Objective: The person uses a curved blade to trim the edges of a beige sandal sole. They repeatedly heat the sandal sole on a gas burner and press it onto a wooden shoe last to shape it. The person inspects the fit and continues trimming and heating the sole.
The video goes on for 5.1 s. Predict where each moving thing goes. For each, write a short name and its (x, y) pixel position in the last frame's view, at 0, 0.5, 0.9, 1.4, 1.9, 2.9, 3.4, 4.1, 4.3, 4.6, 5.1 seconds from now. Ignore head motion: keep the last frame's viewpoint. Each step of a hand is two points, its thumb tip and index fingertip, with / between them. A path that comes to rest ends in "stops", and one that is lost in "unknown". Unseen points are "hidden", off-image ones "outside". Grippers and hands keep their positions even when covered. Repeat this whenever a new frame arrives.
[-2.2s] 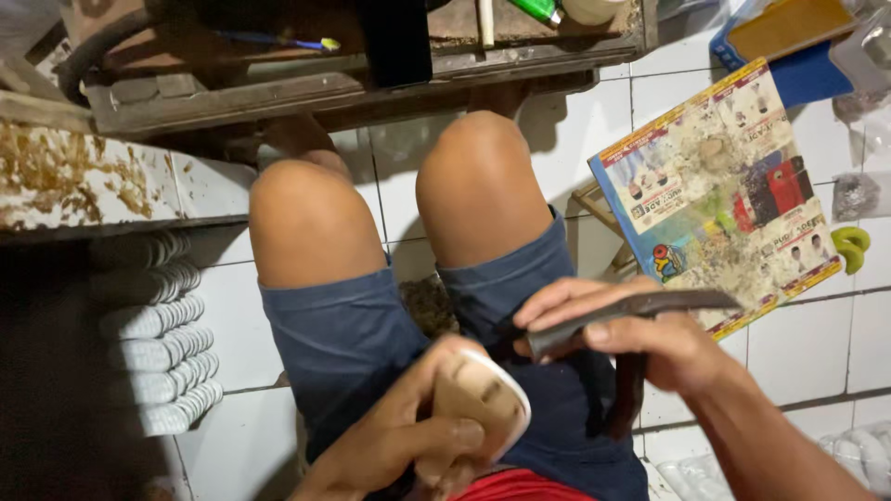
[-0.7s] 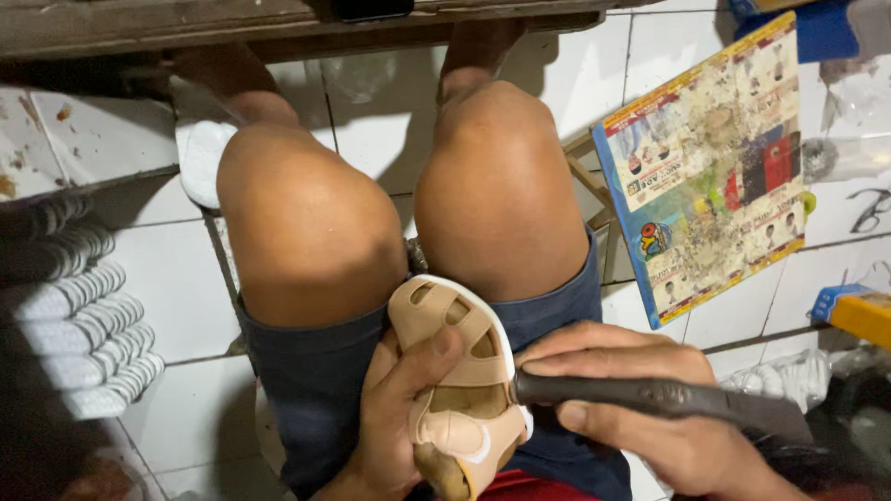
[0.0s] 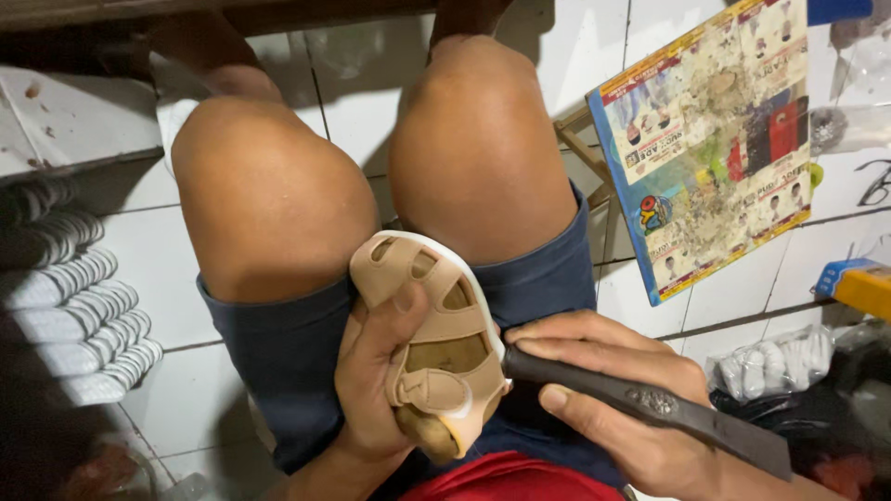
cobbler's hammer with curved head: (647, 405) (617, 366) (636, 339) (639, 271) (656, 340) (694, 291) (694, 292) (707, 251) (716, 282) (688, 287) (624, 374)
beige sandal with white sole on last: (432, 341) (408, 343) (427, 362) (421, 359) (437, 365) (459, 346) (463, 339) (481, 341) (479, 333) (280, 312) (359, 256)
left hand: (409, 291)/(457, 291) (407, 326)/(425, 296) (426, 332)/(438, 293) (427, 344)/(434, 290) (417, 315)/(439, 289) (502, 376)/(474, 330) (513, 364)/(478, 317) (519, 378)/(486, 330) (521, 368)/(490, 321) (314, 384)/(134, 201) (359, 250)/(259, 164)
right hand: (552, 397)/(525, 354) (525, 375)/(497, 334) (561, 365)/(513, 328) (552, 334)/(500, 305) (555, 363)/(518, 329) (597, 335)/(546, 302) (607, 333)/(550, 300) (591, 317)/(532, 295) (610, 324)/(557, 294) (680, 276)/(587, 254) (601, 367)/(528, 294)

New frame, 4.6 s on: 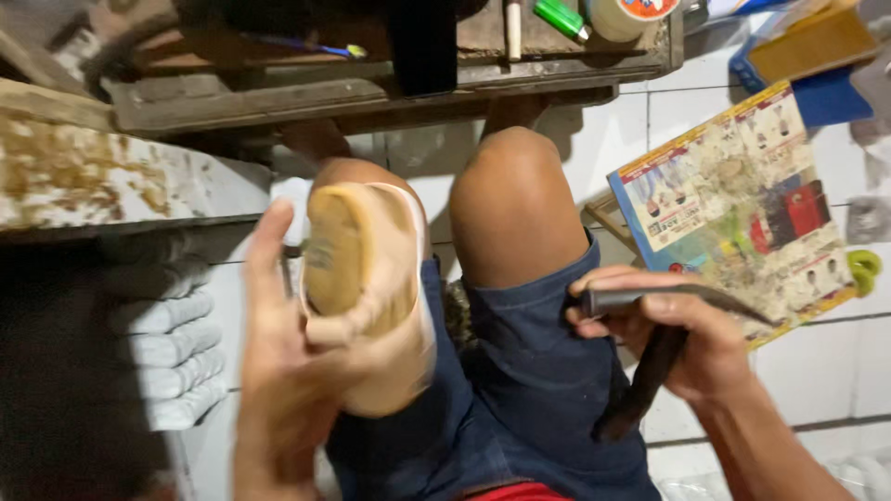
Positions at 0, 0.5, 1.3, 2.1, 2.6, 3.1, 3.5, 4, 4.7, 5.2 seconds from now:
cobbler's hammer with curved head: (671, 309) (610, 361) (616, 379) (641, 312) (664, 345) (637, 336) (618, 314) (630, 307) (631, 285) (680, 261)
beige sandal with white sole on last: (365, 292) (417, 267) (411, 259) (436, 282) (450, 316) (443, 305) (438, 309) (453, 310) (452, 313) (492, 337)
left hand: (384, 335)/(288, 218) (420, 256)/(358, 204) (427, 263)/(362, 205) (485, 306)/(396, 219) (385, 341)/(414, 228) (440, 308)/(432, 235) (441, 315)/(450, 241) (470, 314)/(467, 251) (478, 327)/(474, 260) (539, 425)/(486, 271)
right hand: (661, 297)/(591, 284) (589, 349)/(538, 300) (554, 355)/(533, 314) (578, 321)/(543, 306) (606, 363)/(563, 341) (557, 351)/(536, 325) (543, 335)/(516, 311) (549, 318)/(524, 300) (536, 299)/(513, 289) (646, 220)/(647, 198)

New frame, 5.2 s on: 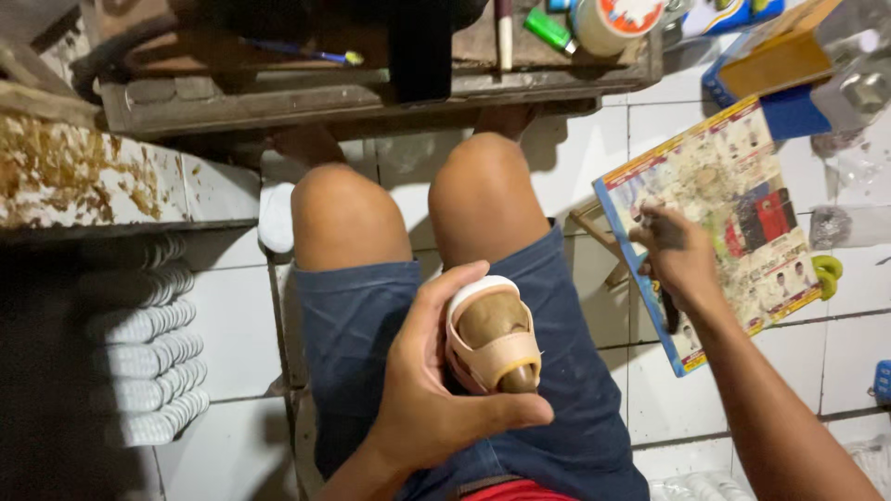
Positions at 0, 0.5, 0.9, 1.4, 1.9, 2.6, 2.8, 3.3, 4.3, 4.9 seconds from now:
beige sandal with white sole on last: (493, 334) (572, 330) (575, 370) (562, 453) (557, 352) (594, 262) (592, 267) (466, 383) (476, 377) (456, 356)
left hand: (542, 418)/(484, 271) (632, 420)/(557, 259) (616, 455)/(591, 292) outside/(594, 398) (559, 300)/(581, 283) (588, 316)/(595, 224) (586, 316)/(586, 221) (410, 403)/(492, 340) (486, 382)/(414, 333) (458, 338)/(419, 301)
right hand: (630, 225)/(631, 204) (612, 365)/(634, 273) (569, 453)/(628, 320) outside/(548, 354) (560, 416)/(575, 456) (598, 292)/(597, 210) (586, 298)/(590, 216) (543, 351)/(481, 282) (506, 462)/(471, 311) (495, 454)/(470, 304)

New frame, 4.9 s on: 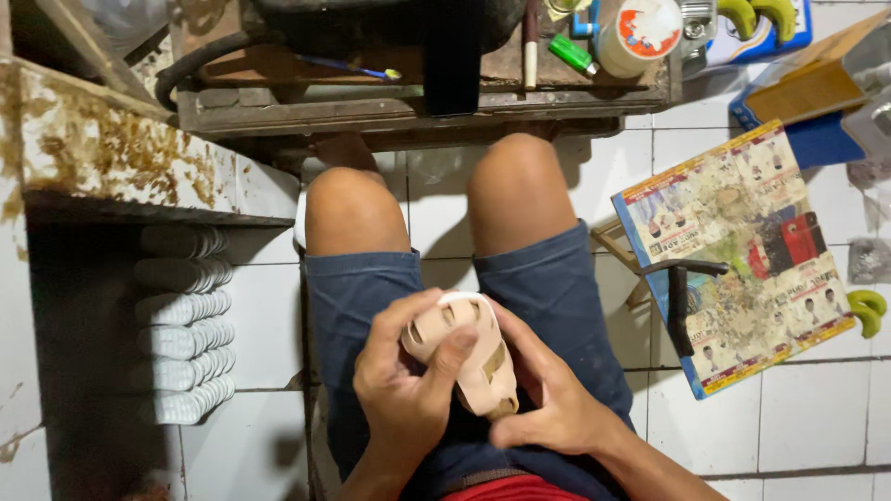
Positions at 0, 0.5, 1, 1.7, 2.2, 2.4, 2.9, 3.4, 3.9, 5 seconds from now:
beige sandal with white sole on last: (464, 351) (564, 279) (430, 276) (423, 292) (437, 336) (398, 392) outside outside outside hidden
beige sandal upper on wooden last: hidden hidden hidden hidden outside outside outside outside outside (515, 104)
left hand: (466, 332)/(432, 295) (460, 301)/(461, 264) (434, 316)/(405, 240) (429, 328)/(400, 241) (410, 378)/(403, 267) (384, 435)/(391, 309) outside/(243, 422) outside outside (426, 214)/(403, 163)
right hand: (495, 444)/(481, 307) (628, 322)/(556, 266) (448, 352)/(466, 239) (461, 324)/(458, 259) (489, 286)/(456, 252) (483, 251)/(447, 238) (290, 397)/(253, 346) outside outside/(86, 416) (576, 55)/(480, 76)

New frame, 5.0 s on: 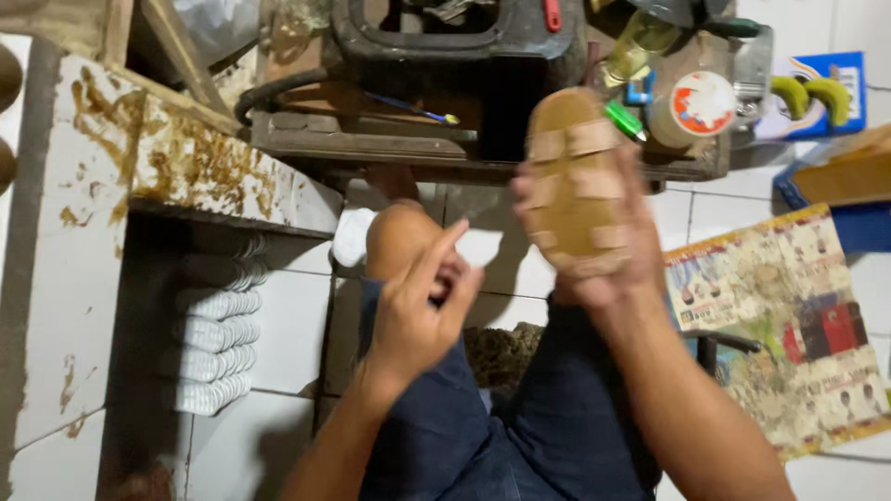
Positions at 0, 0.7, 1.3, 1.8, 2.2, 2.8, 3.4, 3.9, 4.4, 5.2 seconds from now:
beige sandal upper on wooden last: (576, 181) (594, 203) (700, 230) (691, 227) (676, 209) (635, 205) (618, 187) (598, 193) (603, 165) hidden
loose white rubber sole: (354, 237) (354, 237) (354, 237) (360, 238) (324, 242) (302, 179) outside outside outside (464, 176)
left hand: (477, 274)/(462, 224) (432, 200)/(429, 177) (359, 214)/(317, 193) (368, 213)/(343, 200) (323, 219)/(310, 212) (288, 181)/(302, 152) outside outside outside (424, 124)/(443, 111)
right hand: (643, 147)/(547, 152) (655, 171)/(570, 159) (713, 199)/(676, 190) (703, 200)/(665, 192) (735, 188)/(656, 172) (698, 174)/(623, 158) (685, 152)/(606, 137) (656, 154)/(589, 142) (651, 125)/(585, 132) unknown

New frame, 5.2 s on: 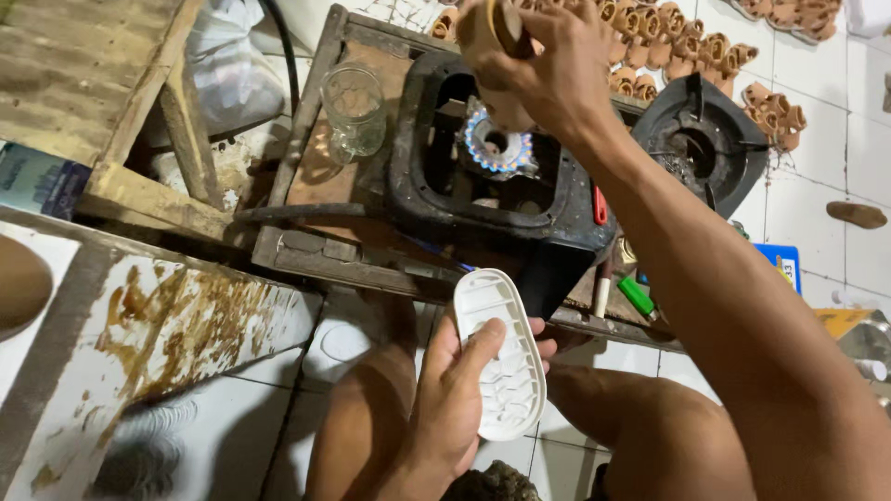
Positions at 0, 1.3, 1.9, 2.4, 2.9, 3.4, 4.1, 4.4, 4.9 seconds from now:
beige sandal upper on wooden last: hidden (522, 122) (668, 449) outside outside outside outside outside outside
loose white rubber sole: (500, 354) (498, 329) (484, 461) outside outside outside outside outside outside
left hand: (492, 326)/(505, 305) (479, 290)/(500, 276) (403, 406)/(462, 354) (434, 485)/(490, 402) outside/(541, 480) outside outside outside outside

